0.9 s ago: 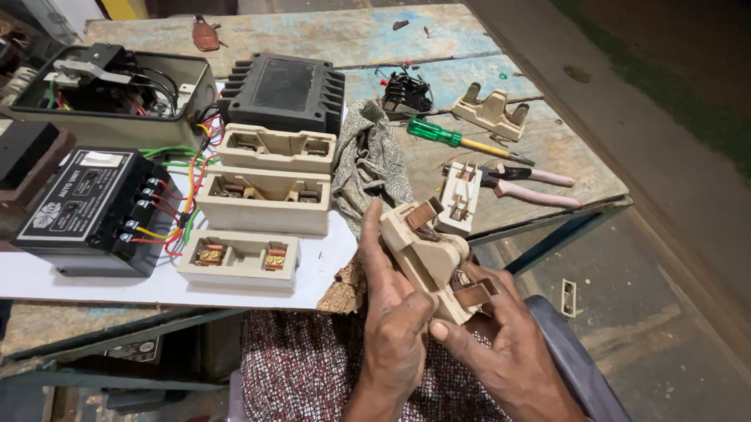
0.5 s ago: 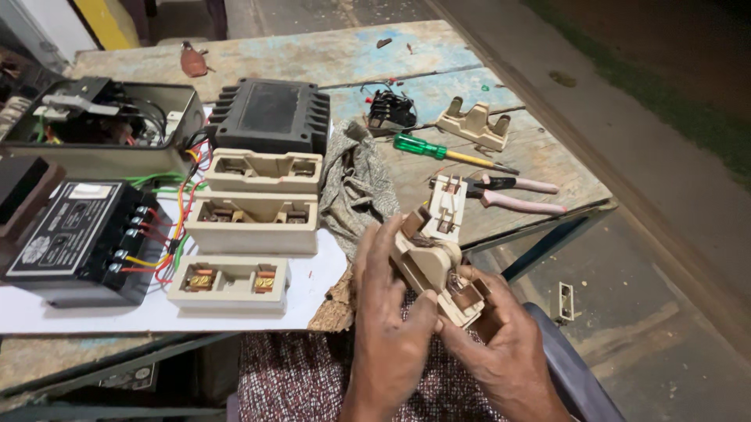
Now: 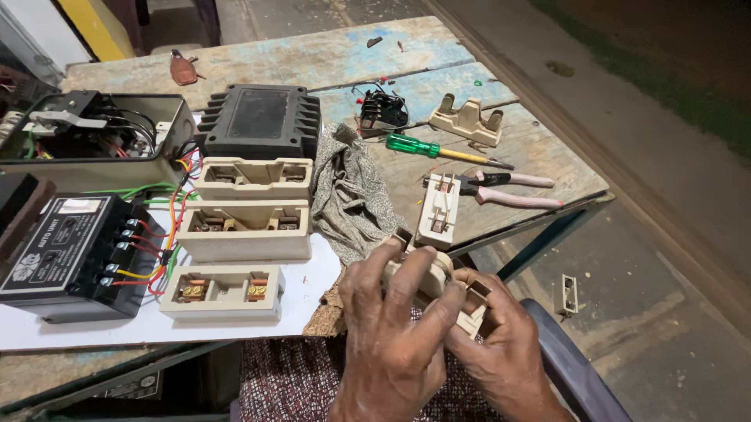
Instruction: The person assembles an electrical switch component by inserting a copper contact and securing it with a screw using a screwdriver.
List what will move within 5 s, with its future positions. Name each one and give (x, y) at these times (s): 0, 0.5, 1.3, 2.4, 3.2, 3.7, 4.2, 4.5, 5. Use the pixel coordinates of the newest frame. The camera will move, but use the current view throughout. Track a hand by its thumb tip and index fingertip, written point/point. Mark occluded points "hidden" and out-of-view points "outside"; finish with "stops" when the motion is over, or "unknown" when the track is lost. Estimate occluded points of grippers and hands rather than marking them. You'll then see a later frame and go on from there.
beige ceramic fuse carrier with copper contacts: (438, 282) (429, 291) (433, 284) (428, 296) (433, 281) (431, 275) (416, 280) (408, 274) (419, 275)
left hand: (441, 310)/(458, 292) (438, 319)/(455, 285) (429, 317)/(435, 320) (370, 315)/(371, 306) (446, 316)/(442, 303) (410, 294)/(419, 300) (397, 291)/(410, 300) (395, 288)/(406, 296) (401, 284)/(416, 303)
right hand: (441, 320)/(454, 277) (438, 328)/(451, 278) (442, 321)/(462, 272) (430, 331)/(456, 280) (437, 321)/(467, 270) (428, 313)/(471, 266) (435, 336)/(452, 276) (455, 316)/(467, 280) (469, 298)/(466, 285)

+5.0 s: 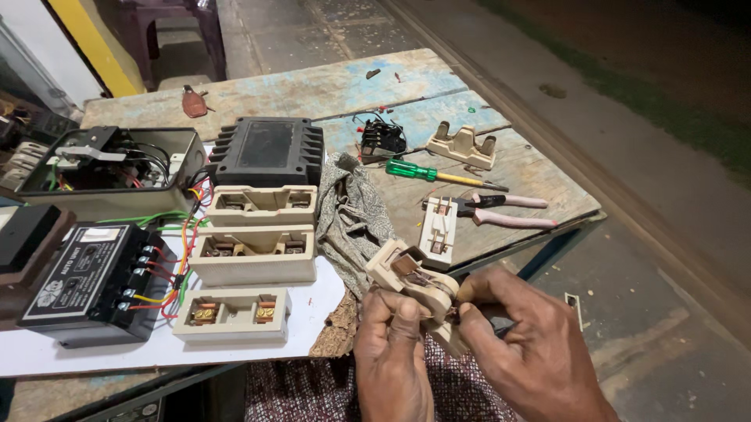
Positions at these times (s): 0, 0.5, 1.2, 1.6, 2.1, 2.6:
beige ceramic fuse carrier with copper contacts: (421, 291) (425, 297) (433, 311) (433, 313) (433, 312) (437, 307)
left hand: (404, 299)/(419, 318) (409, 300)/(421, 313) (399, 295)/(417, 309) (395, 292)/(418, 308) (418, 301)/(420, 311) (426, 306)/(418, 313)
right hand: (470, 312)/(467, 300) (470, 314)/(468, 310) (488, 345)/(452, 323) (483, 360)/(456, 320) (476, 361)/(458, 319) (481, 357)/(465, 317)

